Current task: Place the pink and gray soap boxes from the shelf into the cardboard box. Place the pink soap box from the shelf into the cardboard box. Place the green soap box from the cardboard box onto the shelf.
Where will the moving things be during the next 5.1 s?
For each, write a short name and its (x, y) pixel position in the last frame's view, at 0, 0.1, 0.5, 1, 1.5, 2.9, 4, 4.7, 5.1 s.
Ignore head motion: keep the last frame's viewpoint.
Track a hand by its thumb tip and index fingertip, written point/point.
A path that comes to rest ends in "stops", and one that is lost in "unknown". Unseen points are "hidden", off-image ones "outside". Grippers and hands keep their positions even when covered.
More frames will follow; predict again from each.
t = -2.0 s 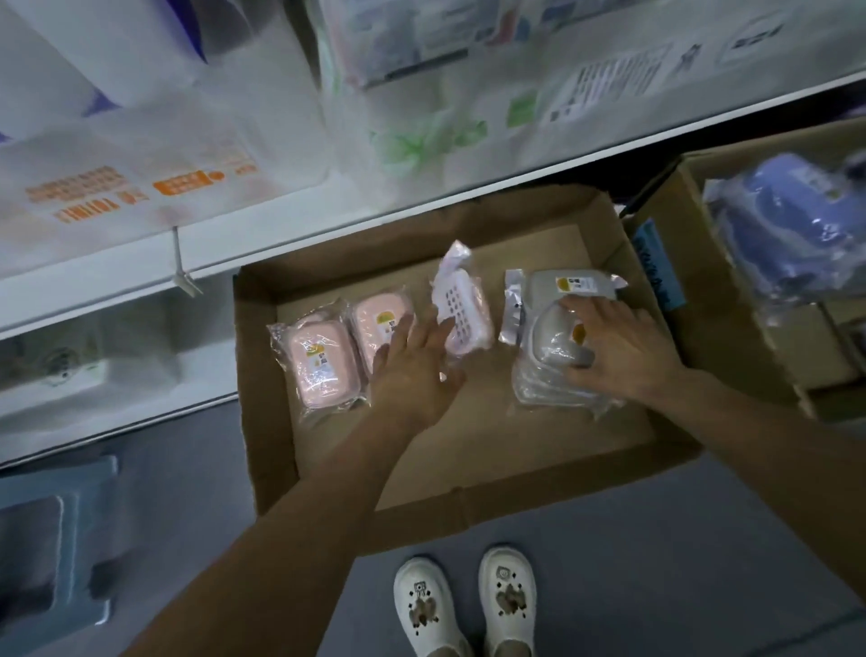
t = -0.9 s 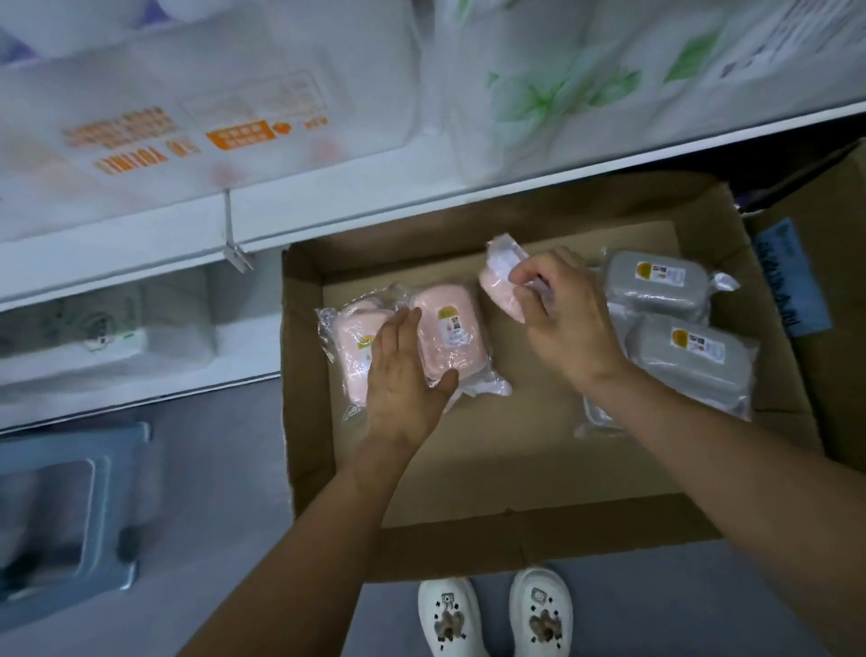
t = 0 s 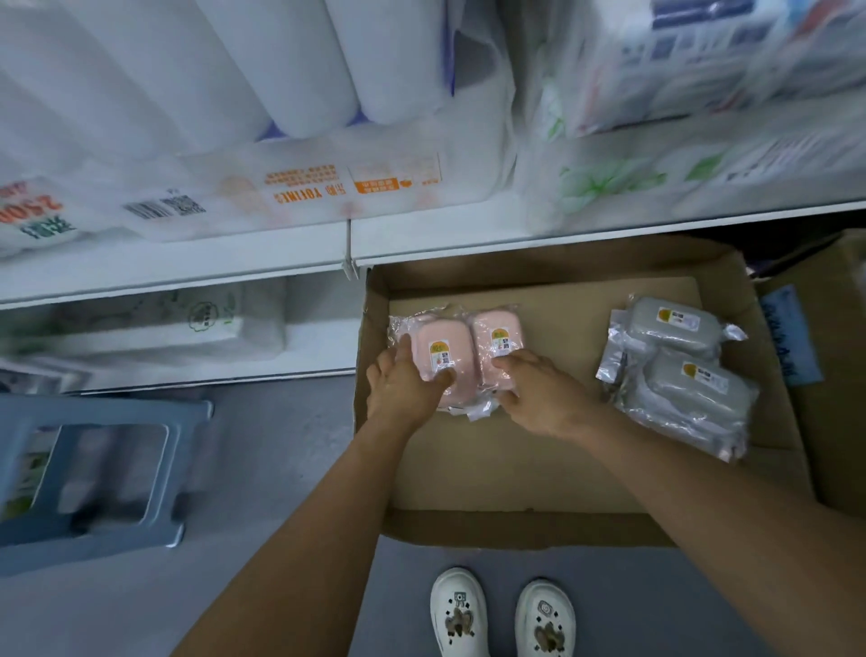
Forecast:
pink soap box: hidden hidden hidden hidden hidden hidden (468, 476) (439, 498) (439, 498)
gray soap box: hidden hidden hidden hidden hidden hidden (608, 474) (612, 561) (612, 561)
right hand: (503, 390)/(496, 363) (504, 394)/(494, 364) (396, 426)/(382, 53) unknown

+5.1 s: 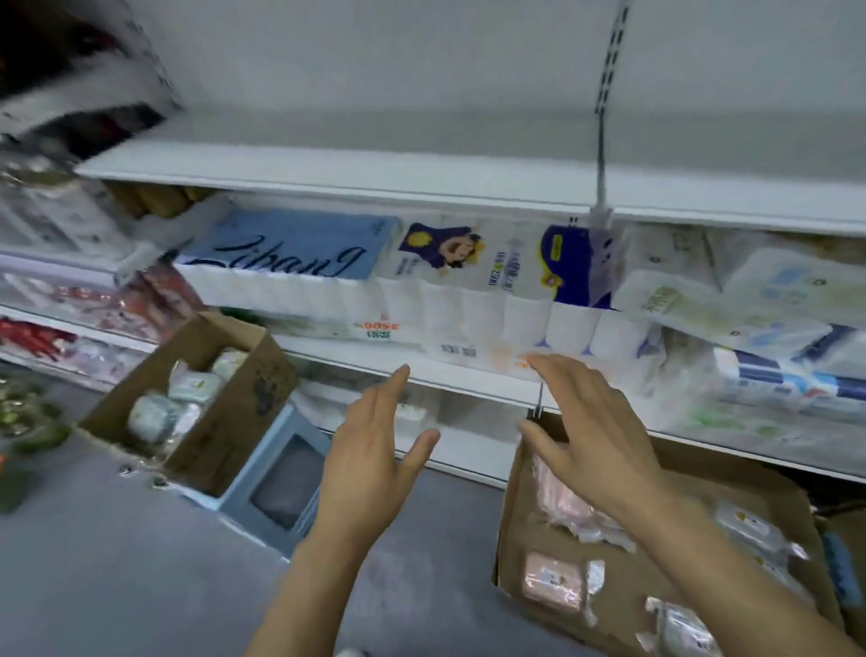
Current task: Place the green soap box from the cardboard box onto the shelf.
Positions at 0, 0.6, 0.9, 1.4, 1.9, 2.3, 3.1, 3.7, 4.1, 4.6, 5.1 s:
green soap box: (153, 416) (153, 416) (153, 416) (144, 412) (150, 402) (81, 336) (83, 121) (192, 132) (224, 116) (226, 104) (226, 107)
green soap box: (195, 387) (195, 387) (195, 387) (187, 387) (189, 375) (149, 324) (175, 131) (262, 152) (275, 123) (279, 108) (277, 107)
left hand: (434, 427)/(404, 363) (74, 426)/(61, 390) (87, 399)/(74, 394) (151, 389)/(111, 416) (151, 389)/(113, 410) (79, 349)/(54, 301) (56, 154)/(55, 82) (163, 137)/(184, 108) (199, 120)/(215, 95) (197, 108)/(217, 92) (203, 119)/(204, 82)
right hand: (522, 424)/(531, 359) (162, 368)/(162, 332) (146, 367)/(146, 339) (176, 384)/(179, 365) (167, 388)/(168, 346) (125, 341)/(121, 291) (147, 156)/(146, 85) (216, 156)/(218, 137) (242, 131)/(239, 114) (253, 120)/(258, 91) (257, 124)/(261, 81)

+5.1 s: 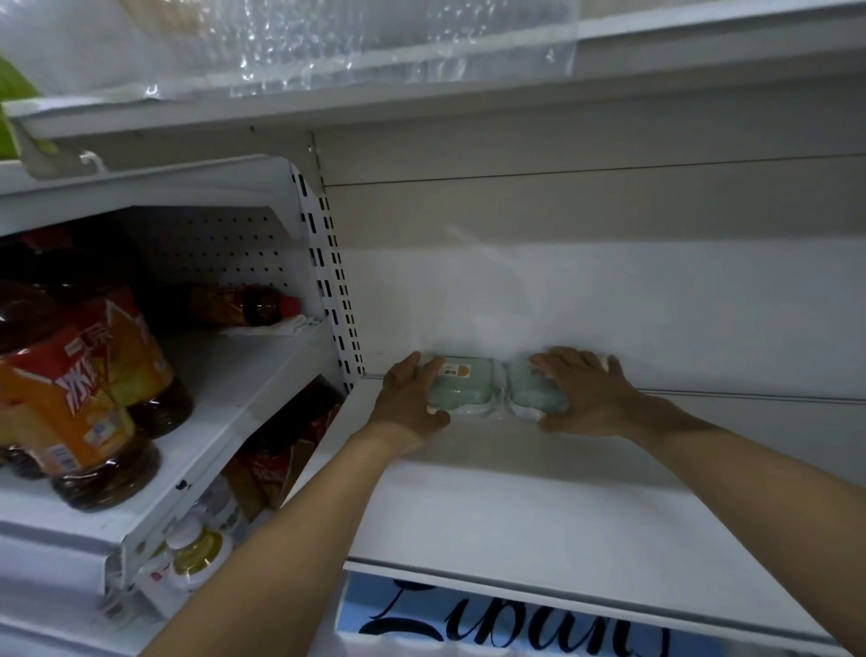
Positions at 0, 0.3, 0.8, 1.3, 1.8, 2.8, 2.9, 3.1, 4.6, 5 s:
green soap box: (545, 386) (600, 414) (464, 433) (460, 438) (470, 449) stops
green soap box: outside outside outside outside outside outside outside outside (465, 339) (471, 352)
green soap box: hidden hidden hidden hidden outside outside outside outside (341, 439) (356, 411)
left hand: (444, 412)/(436, 356) (428, 401)/(427, 382) (436, 346)/(462, 382) (403, 444)/(397, 411) outside outside outside outside (352, 494)/(301, 406) (368, 465)/(318, 385)
right hand: (541, 422)/(531, 357) (602, 446)/(585, 387) (479, 460)/(455, 414) (460, 467)/(456, 413) outside outside outside outside (487, 333)/(487, 346) (507, 332)/(533, 367)

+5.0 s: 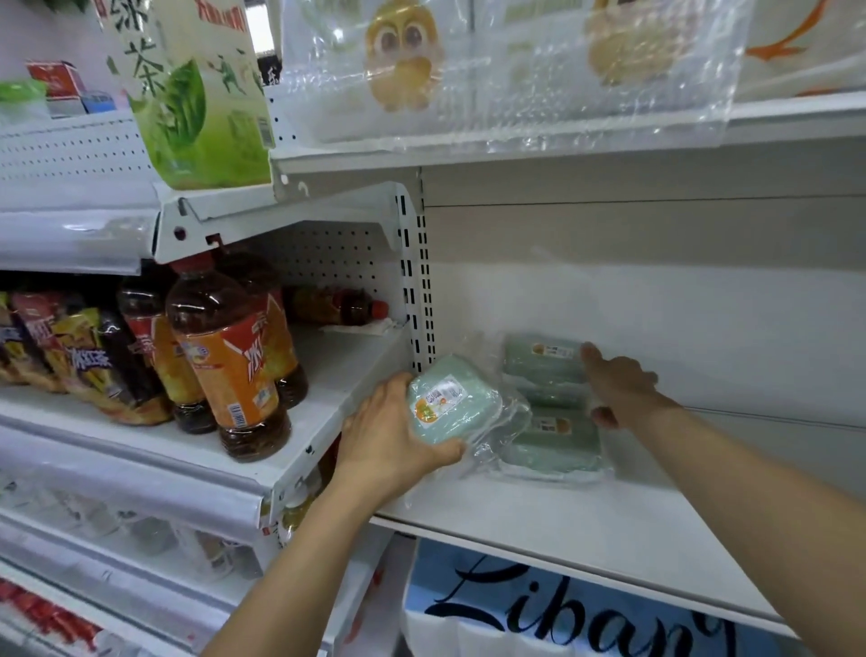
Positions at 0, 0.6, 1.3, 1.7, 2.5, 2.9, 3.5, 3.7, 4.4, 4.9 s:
green soap box: (455, 401) (545, 388) (545, 415) stops
green soap box: outside outside outside outside outside outside outside outside (402, 588) (448, 443)
green soap box: hidden hidden hidden outside outside outside outside outside (583, 343) (544, 339)
left hand: (468, 446)/(421, 376) (519, 401)/(484, 344) (511, 460)/(488, 384) outside/(409, 593) outside outside outside outside (382, 560)/(384, 533) (428, 417)/(431, 418)
right hand: (585, 344)/(605, 379) (561, 427)/(570, 361) (549, 434)/(550, 382) outside/(479, 621) outside outside outside outside (638, 351)/(633, 355) (569, 326)/(575, 338)

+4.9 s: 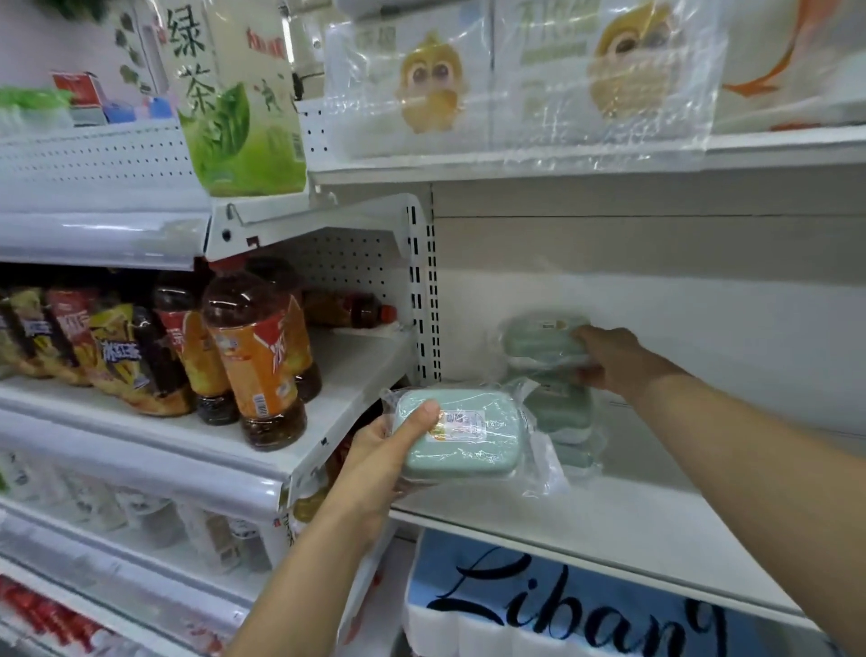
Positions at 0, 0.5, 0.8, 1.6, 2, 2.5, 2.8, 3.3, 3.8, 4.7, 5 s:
green soap box: (457, 433) (467, 390) (527, 310) (543, 379) (548, 387) stops
green soap box: outside outside outside outside outside outside outside outside outside (480, 588) (566, 359)
green soap box: outside outside outside outside outside outside outside outside outside (421, 644) (467, 504)
left hand: (440, 408)/(441, 412) (427, 370)/(435, 372) (566, 374)/(522, 344) (474, 373)/(481, 376) (466, 430)/(439, 386) outside outside outside outside (333, 566)/(352, 576) (389, 462)/(404, 467)
right hand: (569, 331)/(574, 343) (580, 291)/(571, 336) (494, 315)/(528, 307) (558, 397)/(537, 343) (564, 418)/(554, 375) outside outside outside outside (490, 644)/(481, 510) (580, 386)/(591, 326)

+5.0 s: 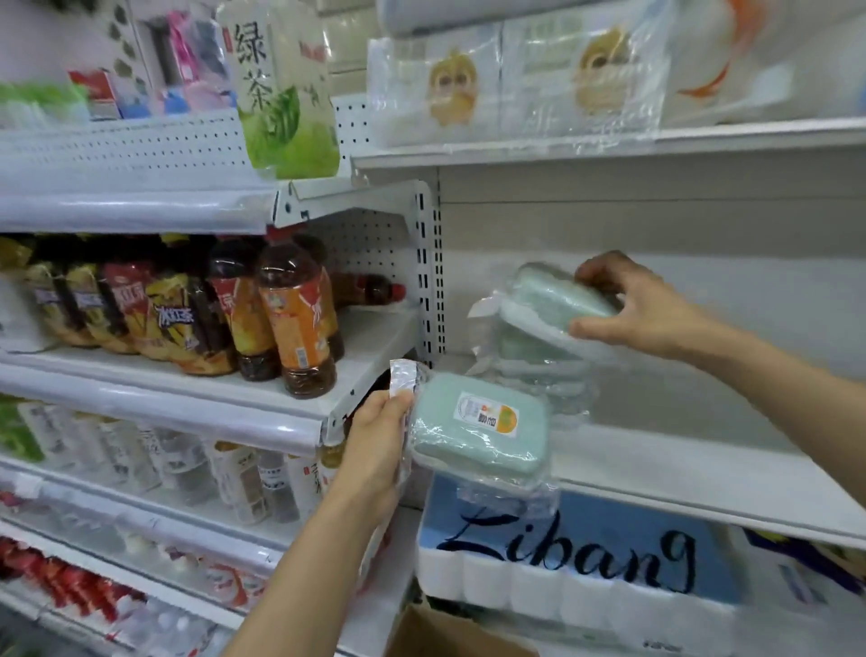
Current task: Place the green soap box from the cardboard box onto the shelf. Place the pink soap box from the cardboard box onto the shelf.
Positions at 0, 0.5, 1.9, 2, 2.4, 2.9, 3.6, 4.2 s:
green soap box: (558, 307) (541, 281) (546, 276) (546, 276) (546, 276) hidden hidden hidden
green soap box: (479, 427) (501, 361) (540, 307) (541, 309) (541, 309) hidden hidden hidden
left hand: (414, 396)/(427, 399) (444, 335)/(453, 339) (523, 348)/(473, 282) (519, 348)/(473, 282) (631, 541)/(607, 453) outside outside outside
right hand: (568, 330)/(577, 284) (547, 298)/(543, 269) (556, 323)/(558, 275) (575, 323)/(576, 288) (706, 583)/(704, 503) outside outside outside

